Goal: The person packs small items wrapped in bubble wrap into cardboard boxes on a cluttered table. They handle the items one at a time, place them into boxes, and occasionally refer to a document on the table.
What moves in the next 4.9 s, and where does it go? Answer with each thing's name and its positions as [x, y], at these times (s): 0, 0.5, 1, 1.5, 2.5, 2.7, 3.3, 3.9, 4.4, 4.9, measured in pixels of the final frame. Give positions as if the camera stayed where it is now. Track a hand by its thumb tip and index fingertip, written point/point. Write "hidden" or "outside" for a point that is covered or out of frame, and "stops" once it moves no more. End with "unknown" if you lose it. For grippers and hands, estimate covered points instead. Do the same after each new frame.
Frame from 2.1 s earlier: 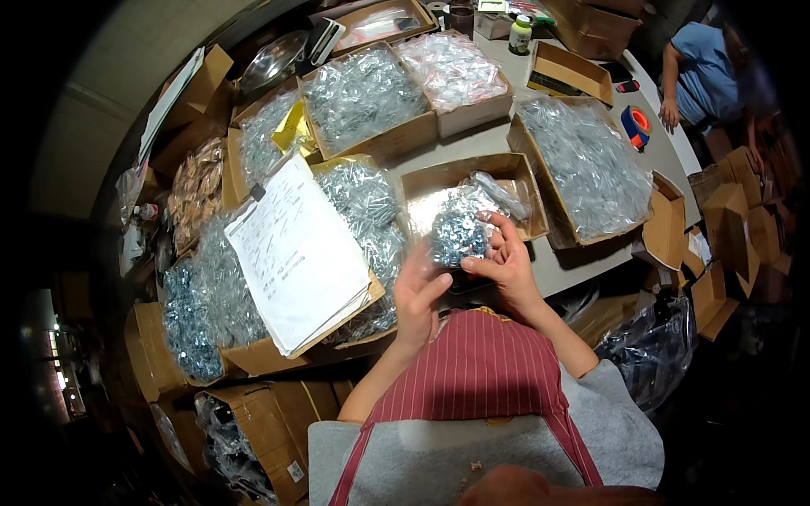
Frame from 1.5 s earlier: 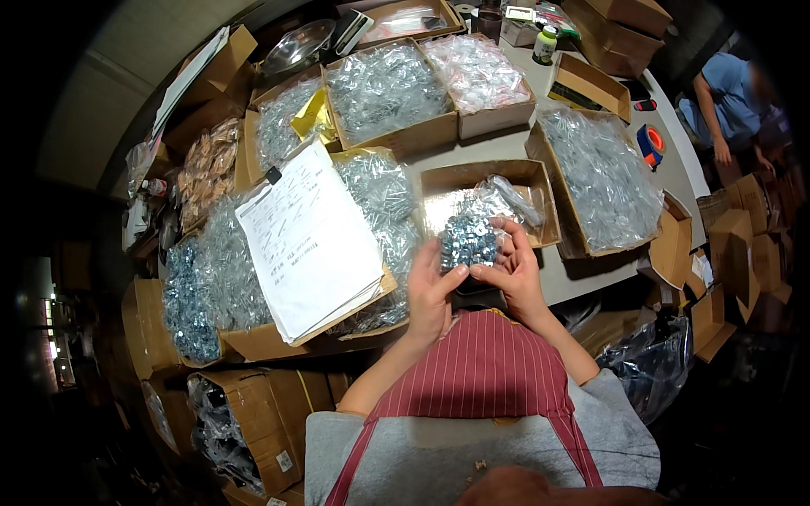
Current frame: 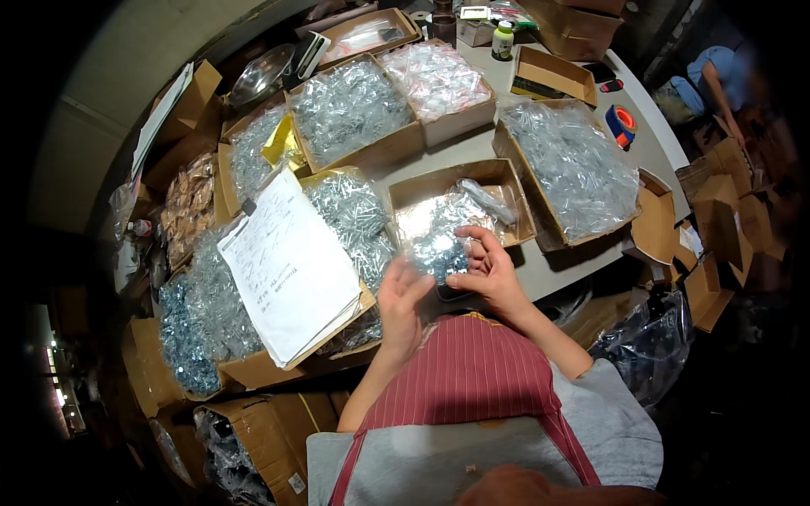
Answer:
left hand: [431, 277]/[423, 255] [431, 278]/[423, 255] [426, 278]/[418, 256] [427, 279]/[420, 256] [449, 281]/[428, 248] [451, 283]/[431, 246] [441, 279]/[430, 248] [443, 292]/[431, 249] [438, 278]/[426, 249] [427, 276]/[425, 256]

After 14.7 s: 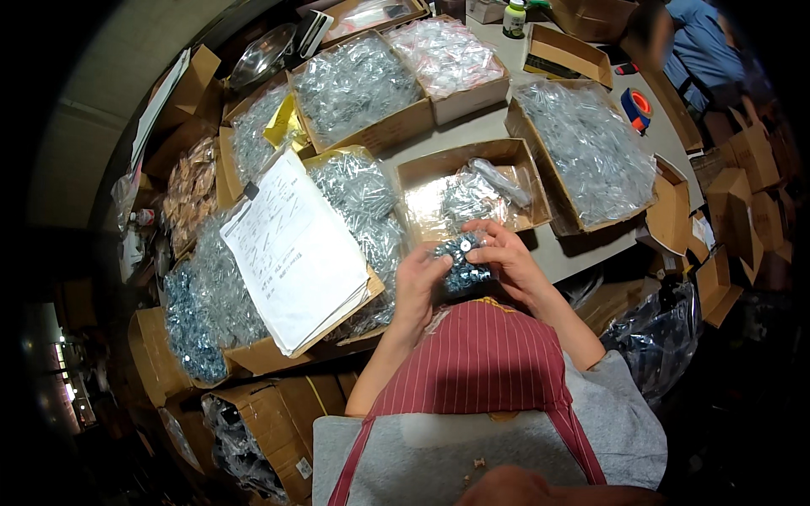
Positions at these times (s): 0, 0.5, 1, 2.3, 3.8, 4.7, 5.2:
left hand: [449, 257]/[450, 244] [448, 257]/[448, 245] [449, 258]/[451, 247] [444, 259]/[450, 263] stops

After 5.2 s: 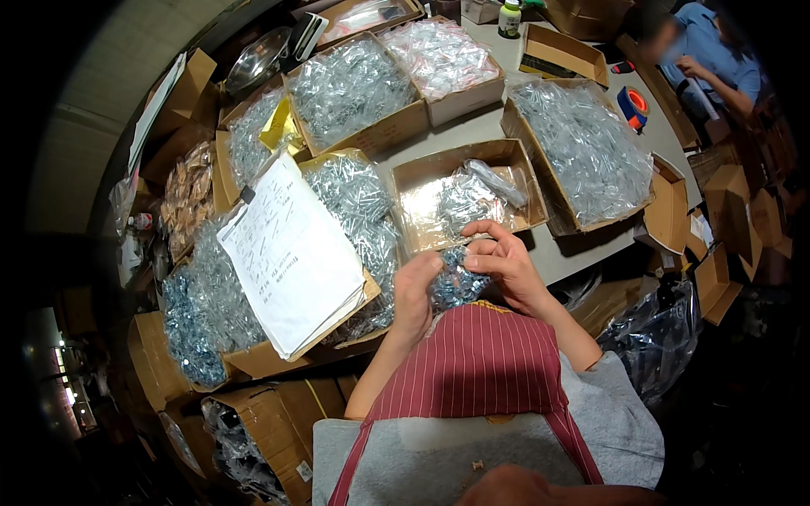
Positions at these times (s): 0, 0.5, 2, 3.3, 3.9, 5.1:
small clear bag of bluish metal nuts: [457, 277] [459, 272] [459, 286] [550, 228] [650, 186] [589, 254]
left hand: [437, 262]/[449, 262] [442, 263]/[448, 255] [452, 260]/[457, 273] [469, 271]/[471, 239] [656, 383]/[659, 321] [588, 223]/[603, 199]
right hand: [469, 262]/[465, 233] [470, 265]/[469, 228] [461, 262]/[465, 267] [563, 226]/[559, 209] [634, 221]/[635, 211] [645, 219]/[648, 212]

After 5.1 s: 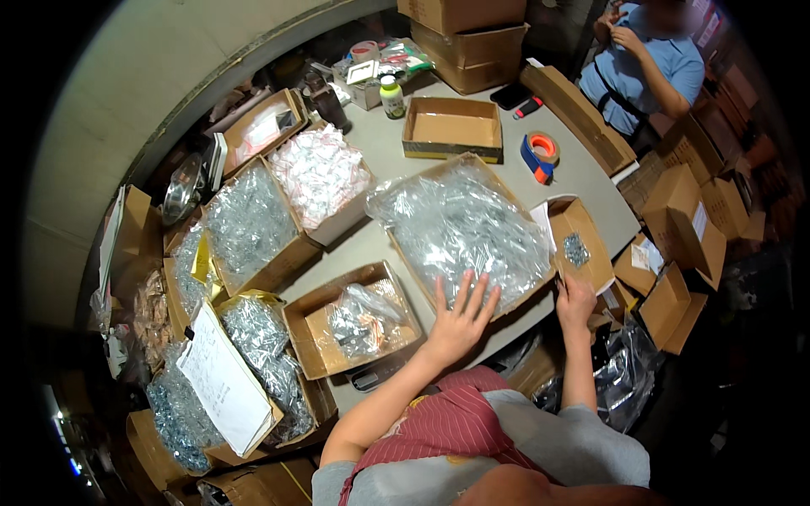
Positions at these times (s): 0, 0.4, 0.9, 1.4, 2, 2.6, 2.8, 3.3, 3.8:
small shallow cardboard box with white flap: [580, 244] [574, 220] [575, 260] [493, 324] [483, 338] stops
large cardboard box of clear plastic packets: [466, 238] [465, 209] [467, 200] stops
left hand: [482, 316]/[494, 288] [480, 290]/[497, 256] [476, 274]/[491, 235] [399, 346]/[395, 318] [345, 380]/[352, 363] [337, 408]/[342, 391] [311, 420]/[311, 412] [241, 391]/[216, 383] [228, 365]/[202, 358]
right hand: [562, 283]/[565, 274] [556, 254]/[558, 247] [541, 267]/[545, 260] [423, 343]/[453, 306] [429, 342]/[431, 322] [375, 317]/[355, 299] [375, 329]/[351, 303] [379, 328]/[364, 301] [377, 327]/[365, 302]

